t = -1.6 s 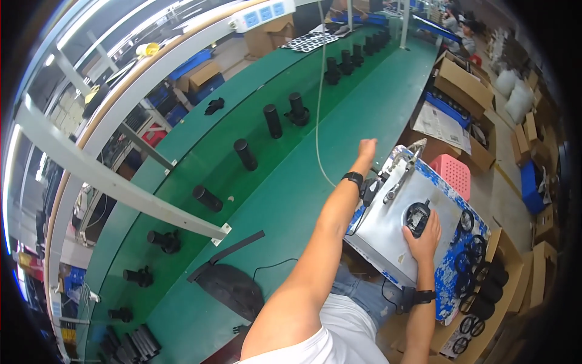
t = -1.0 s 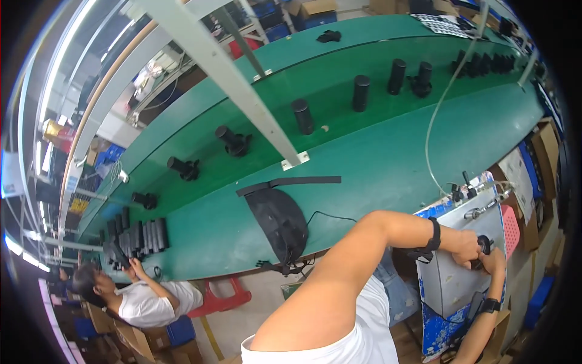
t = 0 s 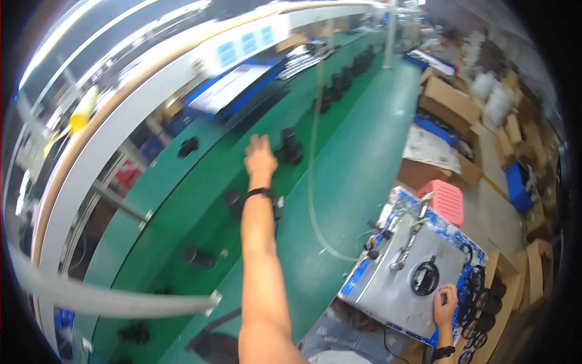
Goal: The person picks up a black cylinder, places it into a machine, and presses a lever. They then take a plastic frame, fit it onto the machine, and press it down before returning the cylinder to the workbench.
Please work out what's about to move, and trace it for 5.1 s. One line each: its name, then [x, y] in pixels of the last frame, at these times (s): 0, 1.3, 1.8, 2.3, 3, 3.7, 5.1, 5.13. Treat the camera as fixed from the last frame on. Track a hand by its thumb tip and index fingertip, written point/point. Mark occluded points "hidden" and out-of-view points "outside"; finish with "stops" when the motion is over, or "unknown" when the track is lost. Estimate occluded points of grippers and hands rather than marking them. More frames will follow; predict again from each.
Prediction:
black perforated cylinder: hidden [445, 326] [441, 338] [444, 287] [445, 278] [441, 288] [276, 330] [276, 330]
black plastic ring frame: [425, 278] [425, 278] [425, 278] [425, 278] [425, 278] [422, 285] [292, 334] [292, 334]
left hand: [269, 158]/[264, 139] [420, 307]/[428, 275] [405, 289]/[415, 304] [400, 294]/[404, 294] [385, 262]/[388, 262] [369, 224]/[362, 216] [239, 269]/[220, 254] [256, 281]/[241, 265]
right hand: [439, 295]/[441, 295] [447, 319]/[444, 280] [456, 335]/[462, 297] [432, 269]/[444, 256] [431, 263]/[441, 256] [436, 263]/[444, 256] [452, 304]/[462, 297] [451, 304]/[462, 296]

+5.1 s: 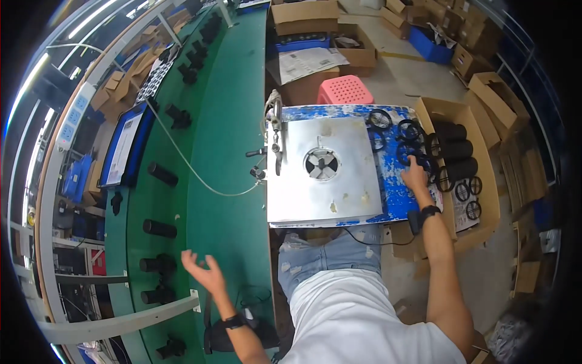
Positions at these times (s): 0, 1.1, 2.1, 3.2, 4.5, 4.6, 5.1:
black plastic ring frame: [420, 167] [348, 198] [329, 177] [324, 160] stops
black machine lever: [254, 153] [254, 153] [254, 153] [254, 153] [254, 153] [255, 152] [260, 131]
left hand: [201, 258]/[182, 253] [335, 186]/[334, 183] [326, 180]/[317, 162] [314, 156]/[314, 143] [283, 177]/[279, 172] [251, 155]/[249, 155] [265, 140]/[263, 145]
right hand: [406, 172]/[412, 159] [366, 193]/[369, 179] [334, 175]/[332, 154] [329, 168]/[332, 145] [322, 182]/[334, 142] [318, 178]/[333, 140] [319, 182]/[336, 143]

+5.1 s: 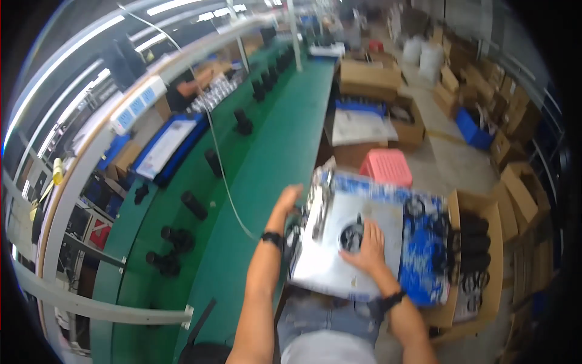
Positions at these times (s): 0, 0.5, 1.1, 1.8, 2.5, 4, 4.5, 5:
black machine lever: [299, 189] [290, 211] stops
left hand: [303, 200]/[299, 203] [347, 255]/[351, 243] [349, 241]/[350, 232] [344, 227]/[349, 218] [341, 229]/[347, 217] [341, 227]/[348, 218] [342, 230]/[348, 221] [341, 255]/[347, 239]
right hand: [343, 253]/[368, 222] [354, 230]/[367, 218] [356, 232]/[368, 223] [360, 241]/[370, 242] [361, 239]/[371, 239] [364, 244]/[366, 243] [370, 257]/[363, 250] [369, 259]/[364, 241]

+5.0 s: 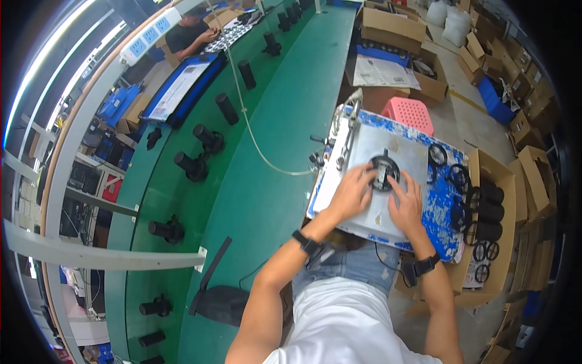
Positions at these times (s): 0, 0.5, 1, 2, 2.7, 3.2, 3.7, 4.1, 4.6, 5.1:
black perforated cylinder: [246, 75] [246, 75] [246, 75] [243, 75] [235, 164] [249, 205] stops
black perforated cylinder: [226, 108] [226, 108] hidden hidden [235, 173] [243, 229] stops
left hand: [368, 190]/[375, 173] [238, 89]/[238, 87] [240, 66]/[228, 52] [252, 97]/[239, 92] [219, 154]/[214, 164] [235, 194]/[218, 185] [381, 191]/[373, 179] [386, 190]/[381, 183] [375, 176]/[372, 173] [371, 174]/[358, 161]
right hand: [395, 199]/[392, 178] [405, 197]/[419, 177] [409, 206]/[417, 193] [408, 201]/[412, 185] [391, 195]/[400, 176] [394, 191]/[400, 173] [397, 186]/[384, 172] [392, 190]/[395, 180] [396, 170]/[396, 167] [382, 168]/[390, 162]

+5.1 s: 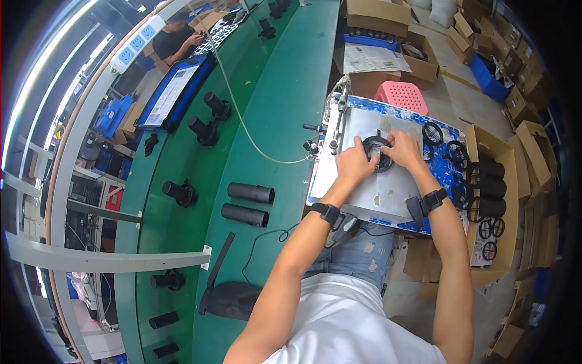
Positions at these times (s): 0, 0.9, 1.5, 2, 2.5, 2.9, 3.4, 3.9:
black perforated cylinder: [245, 216] [245, 216] [248, 214] [239, 222] [282, 245] [367, 223] [392, 138] [382, 136]
left hand: [372, 156]/[358, 144] [370, 154]/[361, 138] [244, 197]/[220, 200] [248, 208]/[227, 217] [304, 219]/[310, 194] [342, 216]/[368, 207] [333, 233]/[346, 229] [327, 228]/[338, 227]
right hand: [383, 150]/[390, 143] [384, 149]/[390, 141] [418, 161]/[416, 163] [425, 161]/[423, 158] [321, 202]/[299, 192] [412, 227]/[397, 177] [400, 140]/[404, 124] [375, 138]/[394, 128]

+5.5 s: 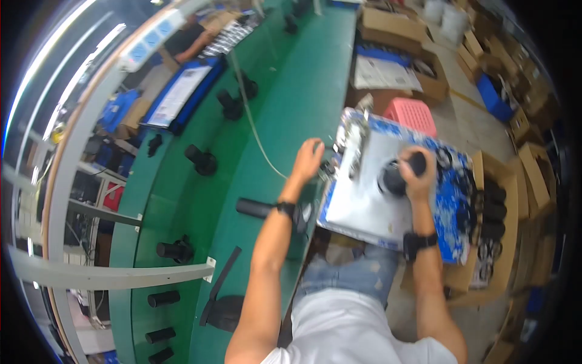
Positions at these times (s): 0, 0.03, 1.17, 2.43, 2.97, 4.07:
black perforated cylinder: [409, 169] [417, 170] [191, 204] [211, 194] stops
black plastic ring frame: [395, 178] [403, 173] [207, 202] [225, 202] stops
black plastic ring frame: hidden hidden hidden [458, 224] [390, 249] [385, 230]
black machine lever: [320, 146] [327, 149] [340, 146] stops
left hand: [328, 142]/[328, 142] [324, 141]/[326, 139] [207, 191]/[192, 188] [368, 236]/[371, 230] [380, 244]/[386, 244] [374, 220]/[376, 224]
right hand: [424, 172]/[431, 153] [447, 171]/[452, 150] [380, 259]/[376, 254] [446, 245]/[451, 240] [417, 238]/[421, 221] [385, 231]/[392, 210]

